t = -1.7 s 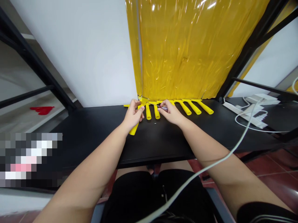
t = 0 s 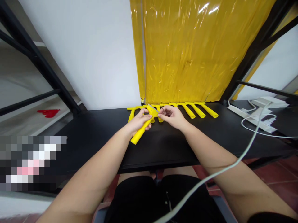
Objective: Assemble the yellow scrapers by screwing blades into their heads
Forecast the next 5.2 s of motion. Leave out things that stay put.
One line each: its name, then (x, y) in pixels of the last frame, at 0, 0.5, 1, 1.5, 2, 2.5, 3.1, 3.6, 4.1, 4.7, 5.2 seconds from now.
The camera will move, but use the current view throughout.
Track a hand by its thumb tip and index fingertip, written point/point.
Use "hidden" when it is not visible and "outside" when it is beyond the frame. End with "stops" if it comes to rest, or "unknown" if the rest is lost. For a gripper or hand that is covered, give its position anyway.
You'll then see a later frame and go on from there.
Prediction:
yellow scraper: (144, 126) (147, 129) (147, 129) (147, 127) (142, 122) (141, 122) (141, 123) (140, 123) (140, 122) (139, 122) (138, 122)
small screwdriver: (162, 112) (162, 112) (163, 111) (163, 108) (164, 105) (166, 106) (164, 108) (162, 109) (161, 108) (162, 110) (160, 111)
left hand: (153, 115)/(148, 113) (159, 119)/(153, 116) (160, 120)/(154, 117) (157, 116)/(152, 113) (149, 110)/(142, 108) (148, 110)/(141, 108) (150, 111)/(143, 109) (150, 112)/(145, 110) (149, 114)/(146, 110) (149, 114)/(145, 110) (146, 113)/(142, 109)
right hand: (158, 116)/(160, 115) (157, 115)/(157, 115) (156, 116)/(162, 114) (158, 116)/(162, 109) (165, 109)/(163, 107) (166, 109)/(167, 108) (163, 111)/(165, 110) (165, 105)/(166, 112) (163, 107)/(165, 111) (162, 108)/(164, 114) (159, 112)/(160, 114)

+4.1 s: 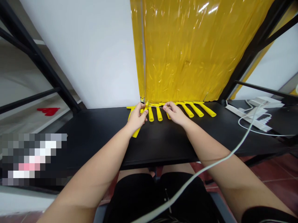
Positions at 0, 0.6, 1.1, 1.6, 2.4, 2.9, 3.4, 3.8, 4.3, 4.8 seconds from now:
yellow scraper: (140, 121) (139, 121) (138, 120) (138, 110) (117, 110) (115, 114) (117, 114) (120, 115) stops
small screwdriver: (161, 107) (162, 109) (160, 110) (158, 111) (166, 109) (167, 107) (167, 106) (168, 107) (166, 108) (189, 96)
left hand: (149, 113)/(146, 109) (149, 113)/(145, 109) (146, 112)/(142, 108) (144, 111)/(142, 106) (117, 105)/(115, 102) (116, 109)/(116, 107) (121, 113)/(118, 110) (123, 114)/(122, 112) (129, 111)/(127, 108) (129, 113)/(128, 110)
right hand: (163, 106)/(165, 110) (162, 107)/(164, 113) (158, 111)/(160, 113) (159, 107)/(165, 116) (166, 112)/(166, 111) (168, 113)/(168, 110) (167, 112)/(167, 110) (167, 111)/(167, 109) (165, 112)/(165, 111) (186, 98)/(186, 98)

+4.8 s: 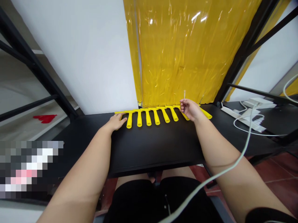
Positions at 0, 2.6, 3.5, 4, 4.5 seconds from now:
yellow scraper: (203, 111) (201, 110) (203, 111) (205, 108) (176, 100)
small screwdriver: (184, 100) (208, 105) (206, 108) (210, 105) (188, 102)
left hand: (127, 118)/(125, 115) (127, 192)/(129, 180) (130, 180)/(129, 178) (130, 179)/(129, 179) (144, 181)/(146, 187)
right hand: (182, 102)/(182, 102) (203, 107)/(207, 105) (199, 113)/(204, 111) (203, 110)/(206, 109) (180, 109)/(181, 103)

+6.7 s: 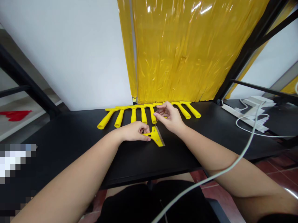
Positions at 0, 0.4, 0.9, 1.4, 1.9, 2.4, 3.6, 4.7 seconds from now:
small screwdriver: (157, 119) (156, 124) (156, 125) (156, 125) (157, 118) (157, 118) (156, 119) (157, 121)
right hand: (154, 115)/(157, 110) (147, 126)/(148, 126) (142, 137)/(149, 141) (146, 127)/(150, 128) (155, 112)/(162, 110) (154, 113)/(160, 111) (156, 110)/(154, 110) (158, 104)/(160, 111)

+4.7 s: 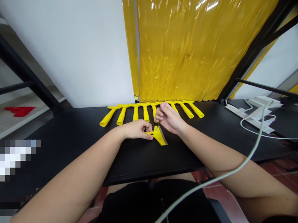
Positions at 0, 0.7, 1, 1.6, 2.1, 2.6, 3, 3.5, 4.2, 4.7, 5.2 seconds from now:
right hand: (161, 102)/(163, 109) (161, 102)/(160, 109) (162, 102)/(161, 110) (162, 103)/(163, 110) (161, 103)/(162, 110) (162, 102)/(161, 109) (164, 101)/(162, 109) (161, 102)/(161, 109) (161, 100)/(162, 110) (162, 100)/(160, 108) (166, 98)/(162, 109)

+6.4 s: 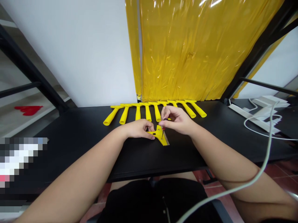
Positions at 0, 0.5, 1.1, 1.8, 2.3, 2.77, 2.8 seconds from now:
right hand: (160, 126)/(167, 121) (164, 118)/(161, 119) (165, 110)/(162, 120) (163, 112)/(163, 121) (162, 110)/(161, 119) stops

